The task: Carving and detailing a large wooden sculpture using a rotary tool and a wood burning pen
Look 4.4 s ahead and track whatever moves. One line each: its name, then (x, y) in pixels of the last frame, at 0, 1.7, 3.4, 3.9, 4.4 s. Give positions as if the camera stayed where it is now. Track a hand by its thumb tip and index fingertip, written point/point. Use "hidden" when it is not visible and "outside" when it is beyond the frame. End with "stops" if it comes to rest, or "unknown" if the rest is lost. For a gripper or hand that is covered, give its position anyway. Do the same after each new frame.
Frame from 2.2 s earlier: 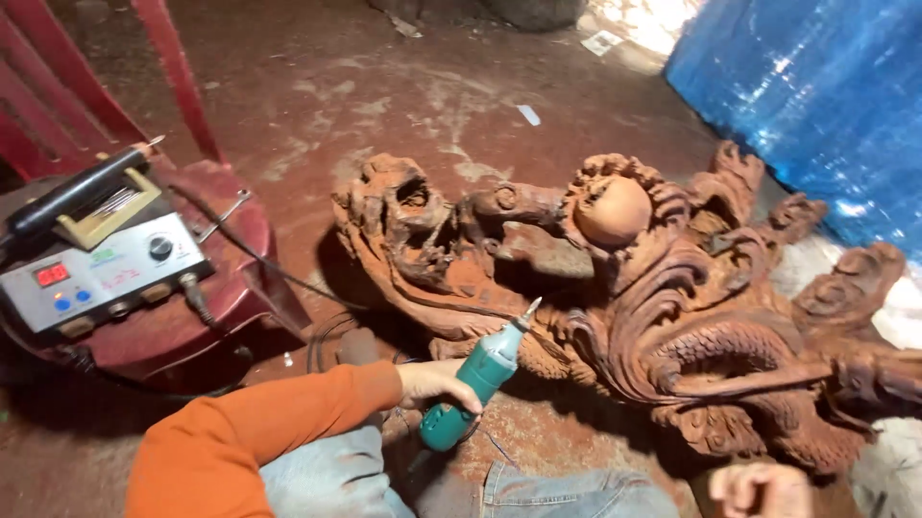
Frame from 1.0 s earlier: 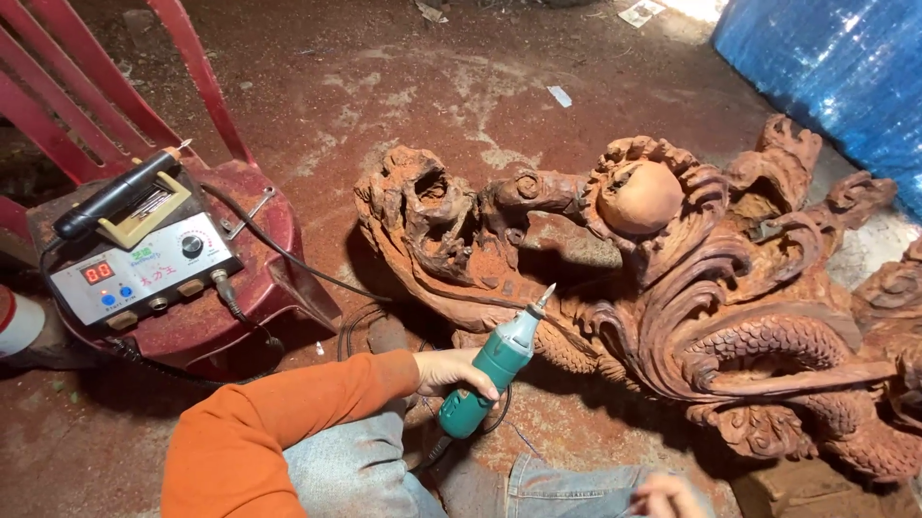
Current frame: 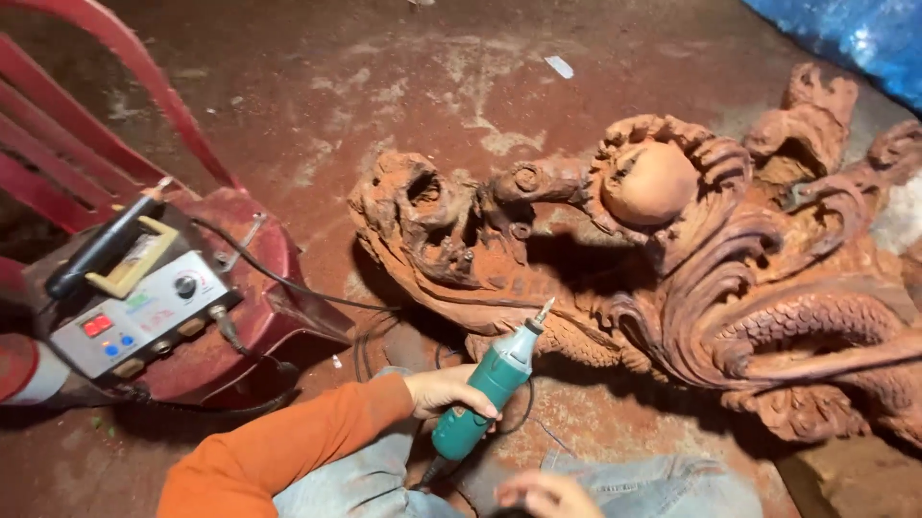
teal rotary tool: (491, 387) (604, 421) (578, 426) (557, 446) (545, 453)
left hand: (487, 412)/(502, 396) (473, 444)/(519, 406) (465, 442)/(533, 435) (476, 484)/(543, 467) (475, 493)/(545, 473)
right hand: (528, 483)/(508, 472) (701, 383)/(657, 378) unknown

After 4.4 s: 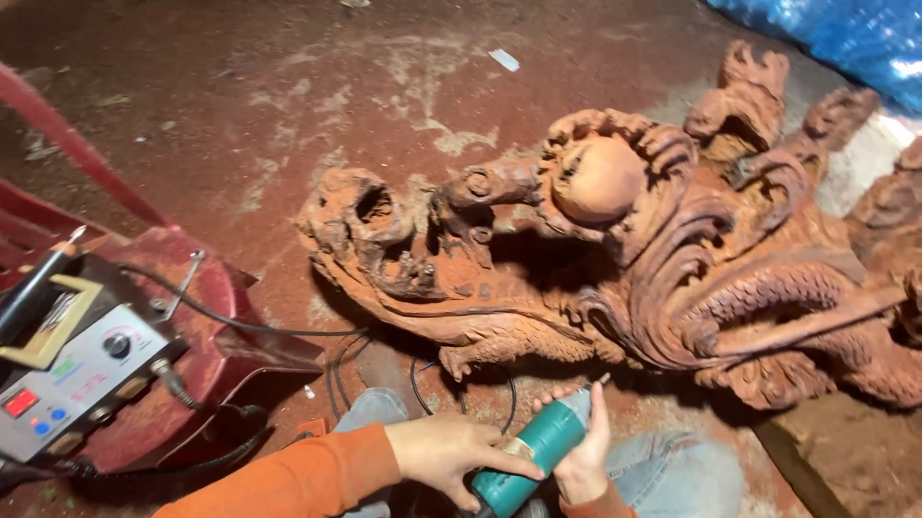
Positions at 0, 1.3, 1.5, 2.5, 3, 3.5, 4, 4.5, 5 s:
teal rotary tool: (534, 452) (523, 450) (520, 451) (521, 446) (524, 433) (513, 425) (467, 403) (452, 382) (462, 374)
left hand: (468, 504)/(535, 475) (468, 500)/(523, 477) (467, 499)/(522, 476) (471, 491)/(520, 477) (467, 500)/(518, 477) (470, 452)/(511, 400) (463, 428)/(475, 365) (454, 401)/(457, 342) (469, 390)/(468, 336)
right hand: (598, 386)/(572, 393) (580, 385)/(558, 396) (577, 385)/(553, 395) (575, 379)/(552, 390) (577, 361)/(553, 376) (573, 357)/(546, 365) (527, 351)/(484, 356) (498, 331)/(469, 331) (503, 325)/(470, 333)

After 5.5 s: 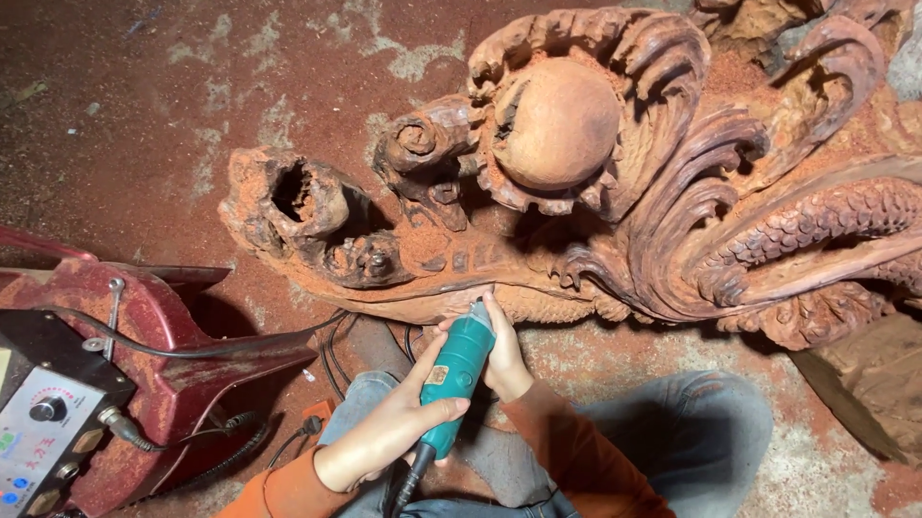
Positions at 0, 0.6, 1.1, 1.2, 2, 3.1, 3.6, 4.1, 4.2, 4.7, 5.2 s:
teal rotary tool: (455, 376) (452, 379) (452, 380) (454, 380) (432, 378) (426, 371) (427, 364) (425, 375) (425, 377) (430, 368) (441, 376)
left hand: (461, 408)/(446, 335) (461, 409)/(443, 333) (460, 412)/(442, 334) (460, 413)/(442, 335) (426, 419)/(425, 337) (415, 412)/(427, 327) (414, 401)/(425, 321) (409, 421)/(420, 339) (411, 422)/(423, 338) (420, 407)/(431, 331) (443, 412)/(441, 336)
right hand: (493, 294)/(449, 323) (487, 297)/(444, 323) (486, 300)/(443, 324) (486, 300)/(442, 324) (480, 302)/(437, 323) (481, 299)/(461, 319) (479, 291)/(457, 307) (474, 301)/(460, 329) (477, 303)/(460, 330) (487, 303)/(461, 311) (485, 304)/(463, 314)

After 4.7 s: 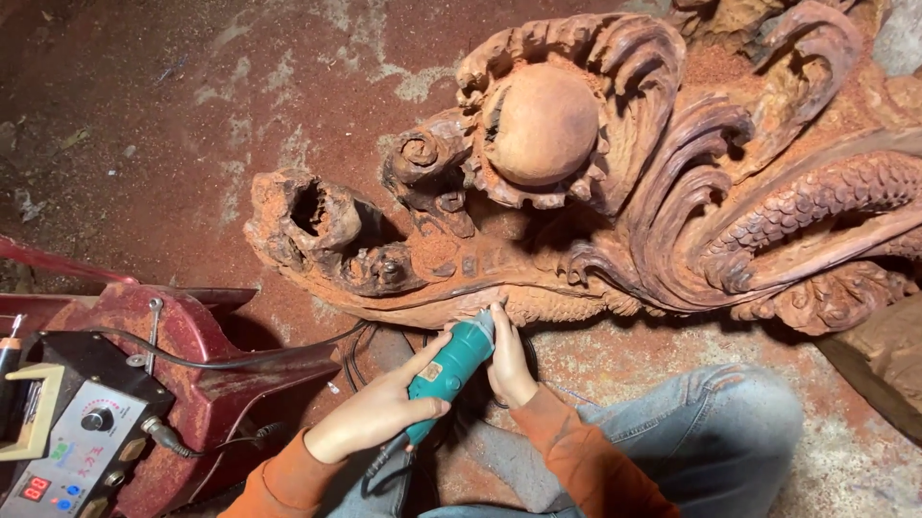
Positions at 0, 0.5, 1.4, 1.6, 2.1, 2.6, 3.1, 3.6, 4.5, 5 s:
teal rotary tool: (448, 373) (459, 380) (488, 401) (486, 403) (449, 391) (450, 394) (438, 377) (443, 382) (451, 381) (443, 375)
left hand: (437, 408)/(446, 336) (460, 413)/(456, 341) (500, 445)/(465, 362) (496, 450)/(467, 363) (439, 438)/(442, 356) (447, 445)/(438, 365) (418, 438)/(430, 351) (436, 446)/(429, 361) (438, 442)/(443, 352) (429, 434)/(439, 344)
right hand: (501, 307)/(477, 318) (499, 308)/(479, 321) (504, 316)/(470, 340) (507, 318)/(469, 345) (494, 321)/(476, 338) (480, 317)/(474, 354) (484, 320)/(475, 352) (475, 314)/(469, 349) (492, 317)/(471, 327) (488, 316)/(464, 322)

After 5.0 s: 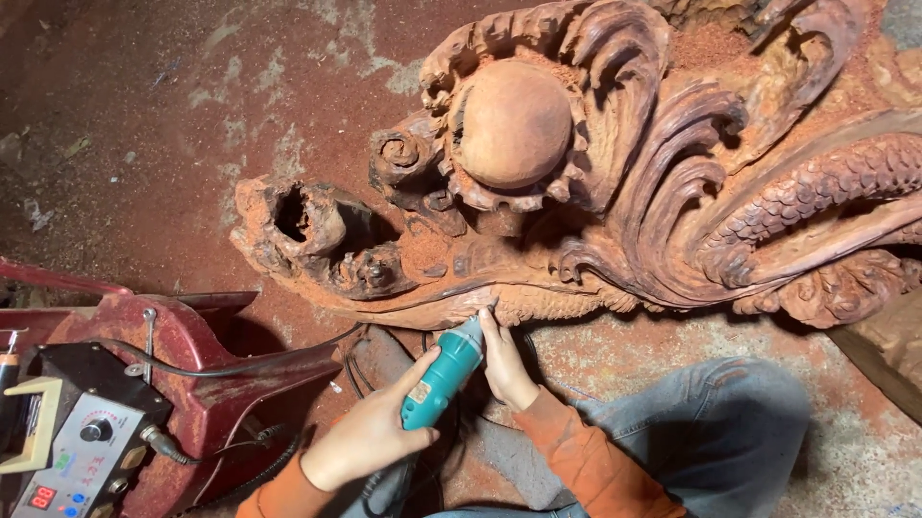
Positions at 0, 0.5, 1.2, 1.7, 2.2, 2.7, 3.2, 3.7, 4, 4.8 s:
teal rotary tool: (442, 376) (439, 365) (443, 379) (442, 379) (435, 360) (436, 364) (446, 380) (455, 389) stops
left hand: (426, 438)/(435, 345) (417, 420)/(431, 337) (433, 435)/(433, 350) (423, 441)/(431, 350) (418, 414)/(432, 329) (422, 412)/(434, 331) (443, 436)/(441, 350) (461, 441)/(448, 353) (462, 446)/(447, 355) (463, 449)/(450, 357)

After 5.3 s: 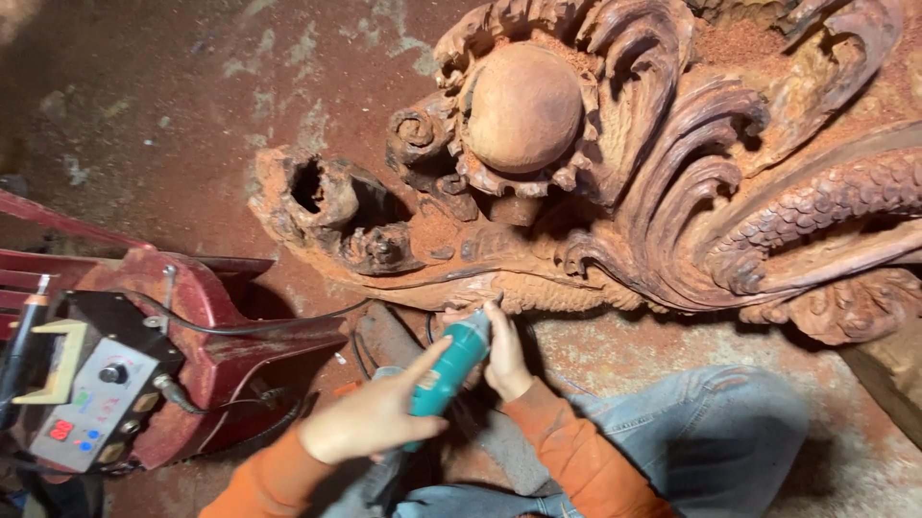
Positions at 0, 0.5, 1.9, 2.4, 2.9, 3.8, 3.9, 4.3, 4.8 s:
teal rotary tool: (447, 370) (435, 359) (453, 374) (461, 386) (462, 396) (435, 344) (437, 342) (436, 345) (448, 352)
left hand: (432, 428)/(444, 335) (396, 413)/(430, 336) (446, 432)/(446, 345) (457, 441)/(450, 351) (461, 450)/(452, 357) (403, 402)/(426, 325) (405, 399)/(428, 323) (415, 405)/(425, 324) (439, 408)/(437, 326)
right hand: (492, 303)/(468, 299) (493, 308)/(470, 312) (493, 305)/(457, 321) (492, 310)/(463, 326) (492, 316)/(458, 332) (493, 289)/(470, 309) (497, 288)/(472, 304) (488, 285)/(468, 309) (487, 284)/(460, 294)

